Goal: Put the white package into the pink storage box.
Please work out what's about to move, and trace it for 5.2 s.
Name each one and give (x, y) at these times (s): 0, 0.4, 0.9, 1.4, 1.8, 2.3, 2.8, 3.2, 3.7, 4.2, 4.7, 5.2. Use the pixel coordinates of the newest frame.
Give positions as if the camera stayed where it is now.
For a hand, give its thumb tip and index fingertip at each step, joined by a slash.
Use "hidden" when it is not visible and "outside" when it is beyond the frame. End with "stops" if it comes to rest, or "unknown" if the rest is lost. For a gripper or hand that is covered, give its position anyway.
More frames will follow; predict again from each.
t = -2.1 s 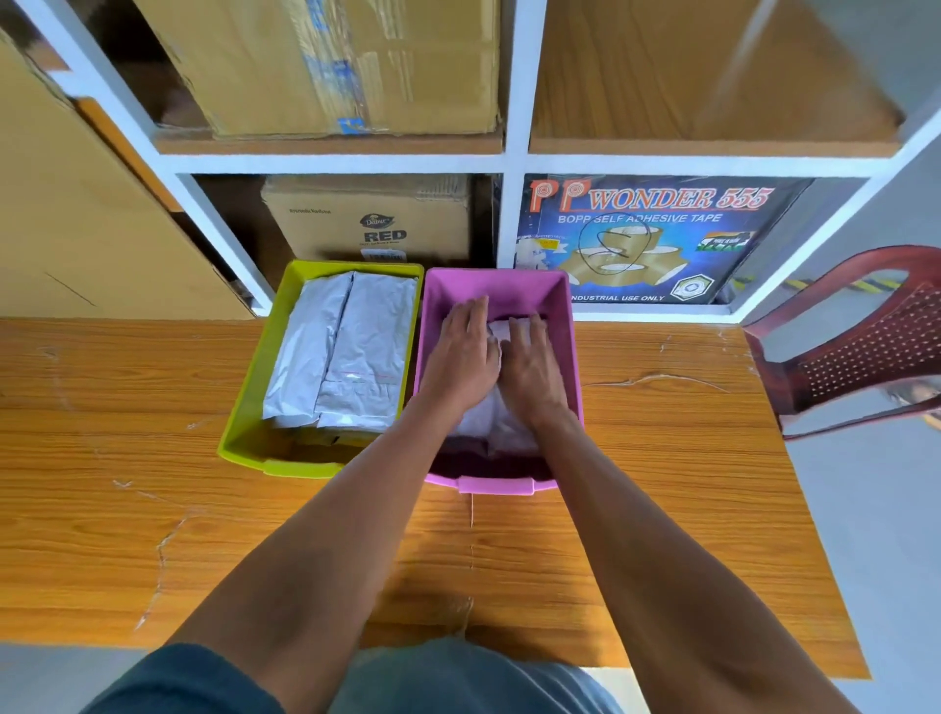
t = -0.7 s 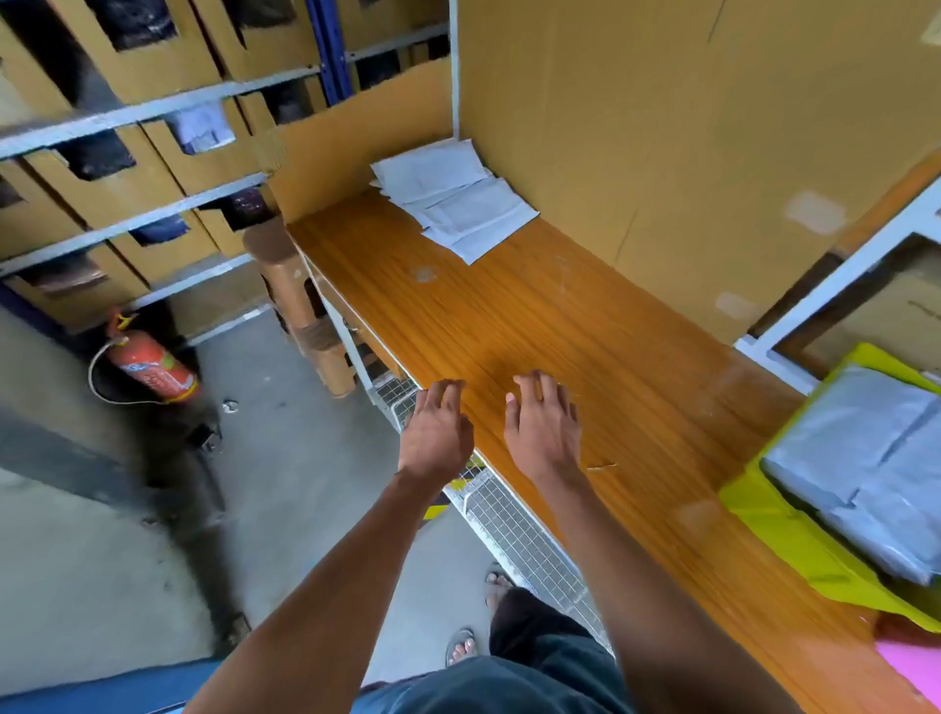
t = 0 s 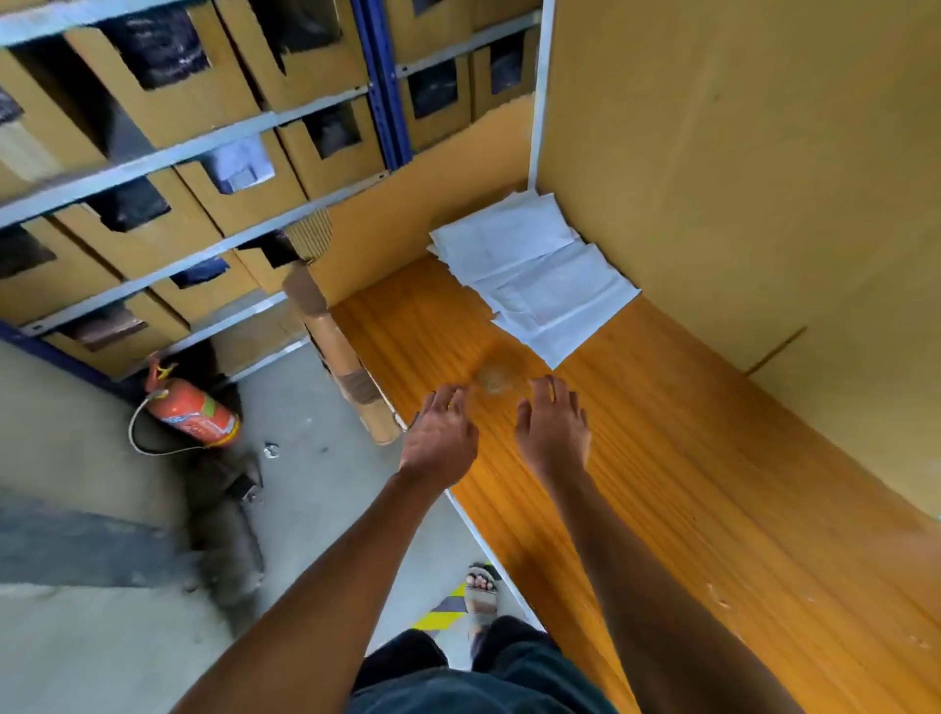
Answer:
white package: hidden hidden (510, 252) (511, 251) (517, 258) (513, 249) (515, 279) (556, 375) (658, 674) outside outside outside
white package: hidden hidden (559, 286) (560, 294) (560, 299) (562, 298) (572, 345) (608, 478) outside outside outside hidden
left hand: (465, 424)/(464, 387) (496, 329)/(500, 303) (503, 262)/(517, 237) (537, 258)/(551, 219) (532, 261)/(554, 226) (529, 251)/(552, 214) (547, 285)/(574, 242) (584, 395)/(628, 353) outside outside outside unknown
right hand: (527, 406)/(536, 389) (536, 327)/(550, 313) (533, 264)/(560, 261) (544, 267)/(580, 255) (547, 278)/(584, 258) (548, 277)/(585, 250) (560, 315)/(607, 283) (602, 437)/(674, 416) outside outside unknown

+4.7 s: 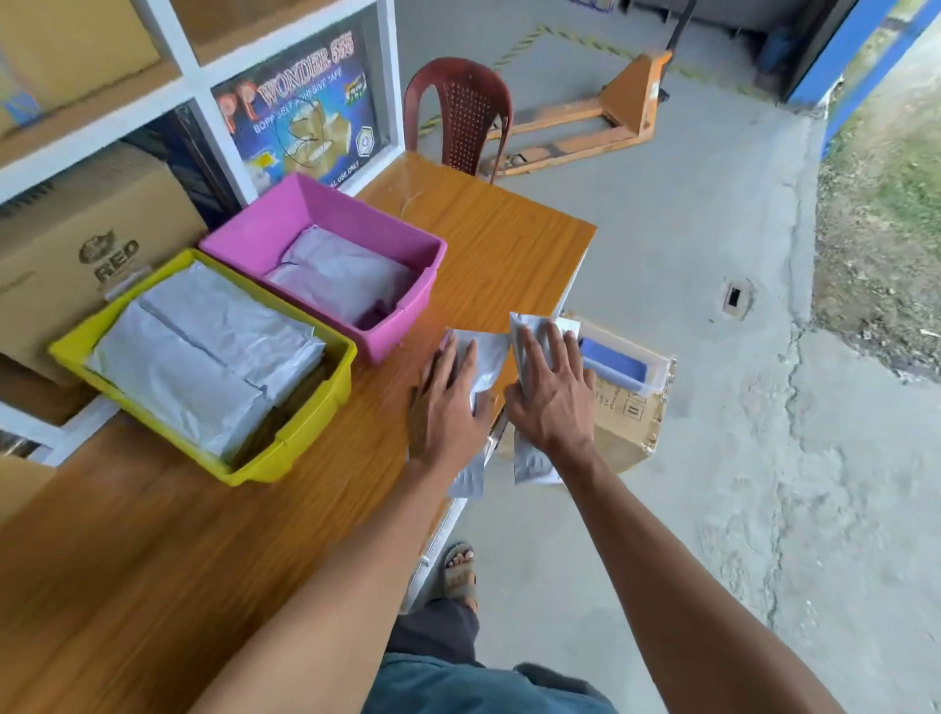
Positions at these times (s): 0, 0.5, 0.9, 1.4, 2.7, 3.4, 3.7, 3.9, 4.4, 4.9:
white package: (457, 412) (410, 264) (344, 259) (320, 256) (320, 281) stops
white package: (544, 397) (470, 237) (388, 223) (355, 224) (351, 260) (348, 271) (349, 269) (350, 269) (353, 252) (353, 252)
left hand: (481, 397)/(470, 350) (424, 243)/(391, 206) (340, 232)/(290, 218) (317, 228)/(265, 220) (319, 261)/(284, 249) (323, 289)/(287, 266) (321, 282)/(290, 266) (324, 279)/(291, 267) (314, 249)/(281, 229) (294, 284)/(264, 262)
right hand: (517, 389)/(526, 325) (436, 226)/(441, 175) (352, 222)/(337, 178) (322, 225)/(301, 194) (330, 247)/(302, 238) (332, 272)/(300, 247) (327, 269)/(297, 243) (327, 268)/(297, 242) (334, 246)/(306, 225) (317, 256)/(295, 252)

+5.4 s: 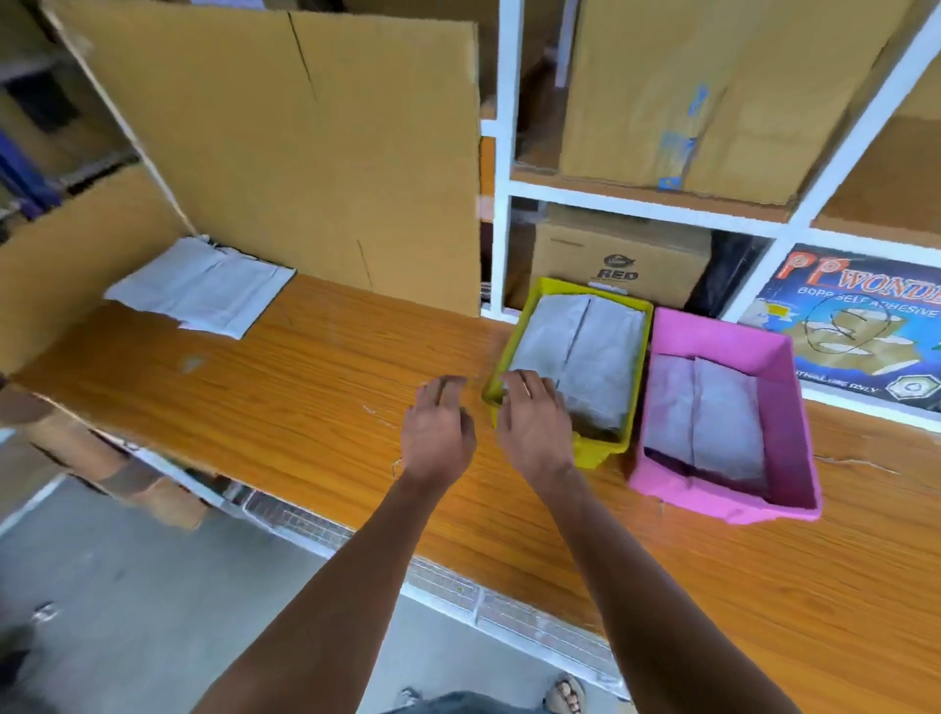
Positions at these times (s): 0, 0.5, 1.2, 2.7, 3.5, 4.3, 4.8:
white package: hidden hidden hidden (162, 271) (170, 276) (135, 293) (150, 332)
white package: hidden hidden hidden (216, 289) (227, 293) (203, 312) (217, 358)
left hand: (457, 415)/(461, 388) (228, 502)/(227, 470) (54, 458)/(48, 438) (182, 273)/(183, 246) (190, 268)/(195, 246) (169, 284)/(179, 254) (185, 329)/(202, 299)
right hand: (511, 407)/(505, 385) (291, 477)/(279, 459) (121, 417)/(110, 403) (194, 291)/(218, 275) (214, 288)/(236, 268) (188, 302)/(209, 274) (201, 341)/(232, 310)

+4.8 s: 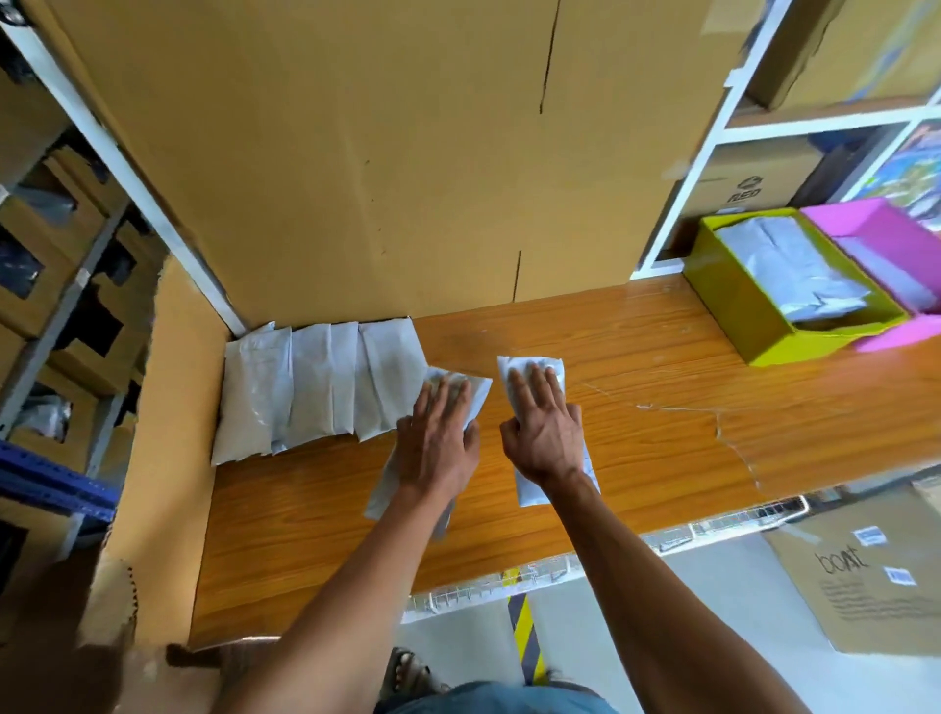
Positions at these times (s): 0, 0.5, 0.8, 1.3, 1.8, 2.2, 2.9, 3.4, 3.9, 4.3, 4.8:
white package: (429, 449) (649, 491) (790, 511) outside outside outside (907, 259) (871, 265) (863, 276) (851, 280) (836, 283)
white package: (544, 430) (775, 517) outside outside outside outside outside (922, 257) (901, 268) (900, 266) (879, 274)
left hand: (475, 421)/(464, 378) (700, 489)/(701, 442) (855, 524)/(868, 479) outside outside outside (933, 221)/(894, 209) (892, 231)/(863, 214) (878, 248)/(855, 226) (861, 256)/(840, 232) (853, 267)/(834, 245)
right hand: (510, 422)/(516, 371) (744, 497)/(755, 449) (909, 549)/(931, 510) outside outside outside (934, 235)/(928, 211) (890, 256)/(883, 227) (870, 261)/(862, 240) (869, 261)/(863, 231) (848, 275)/(848, 245)

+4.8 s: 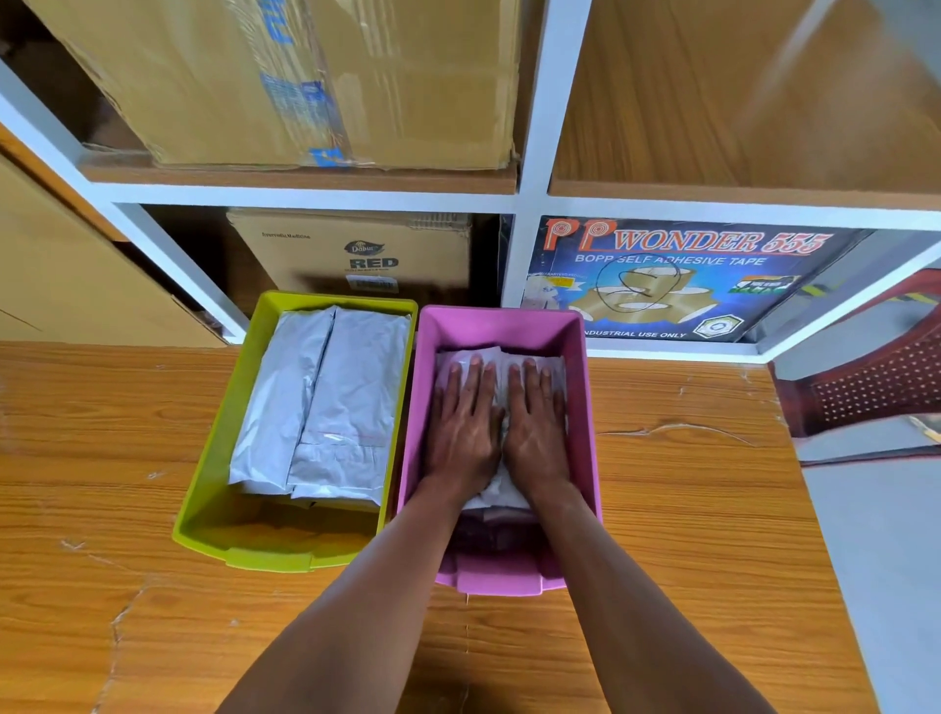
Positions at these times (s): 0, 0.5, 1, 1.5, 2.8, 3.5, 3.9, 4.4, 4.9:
left hand: (489, 411)/(481, 369) (491, 413)/(486, 372) (493, 410)/(487, 367) (417, 421)/(402, 391) outside outside outside outside outside
right hand: (514, 413)/(522, 370) (516, 414)/(520, 372) (515, 410)/(519, 370) (450, 417)/(445, 397) outside outside outside outside outside

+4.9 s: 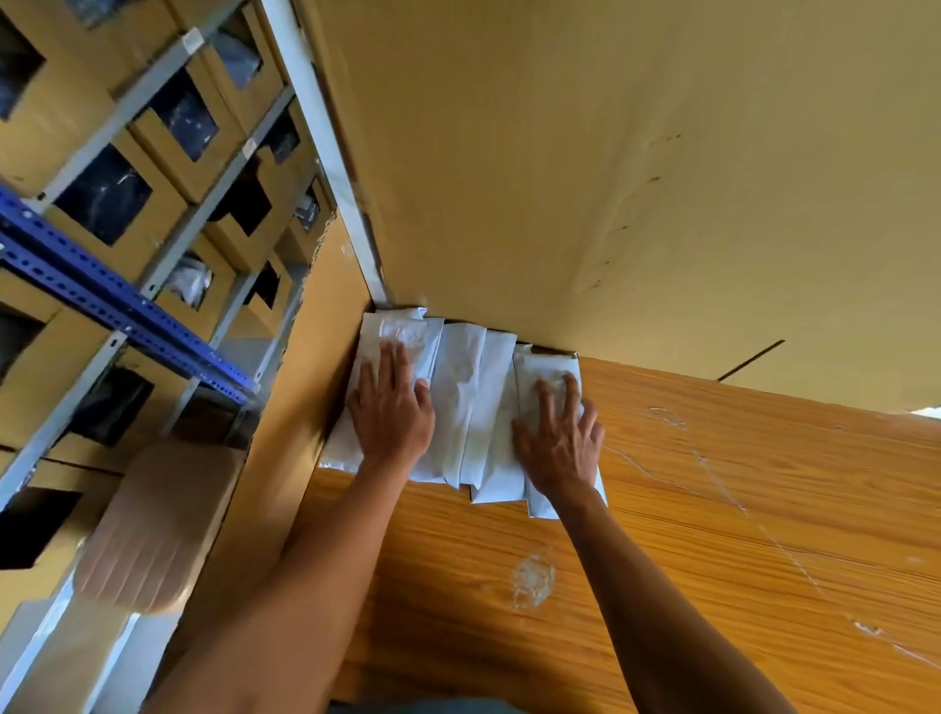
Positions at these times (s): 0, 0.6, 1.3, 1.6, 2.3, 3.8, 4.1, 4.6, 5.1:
white package: (388, 395) (418, 413) (465, 418) (469, 420) (471, 421) (722, 609) outside outside outside
white package: (556, 434) (548, 437) (561, 443) (560, 439) (563, 443) (854, 679) outside outside outside
left hand: (422, 384)/(396, 347) (469, 403)/(448, 355) (501, 419)/(487, 359) (501, 421)/(489, 364) (497, 421)/(489, 369) (792, 634)/(806, 568) outside outside outside
right hand: (518, 427)/(544, 393) (511, 437)/(536, 385) (527, 438)/(558, 392) (529, 431)/(551, 386) (539, 439)/(550, 396) (839, 672)/(894, 622) outside outside outside

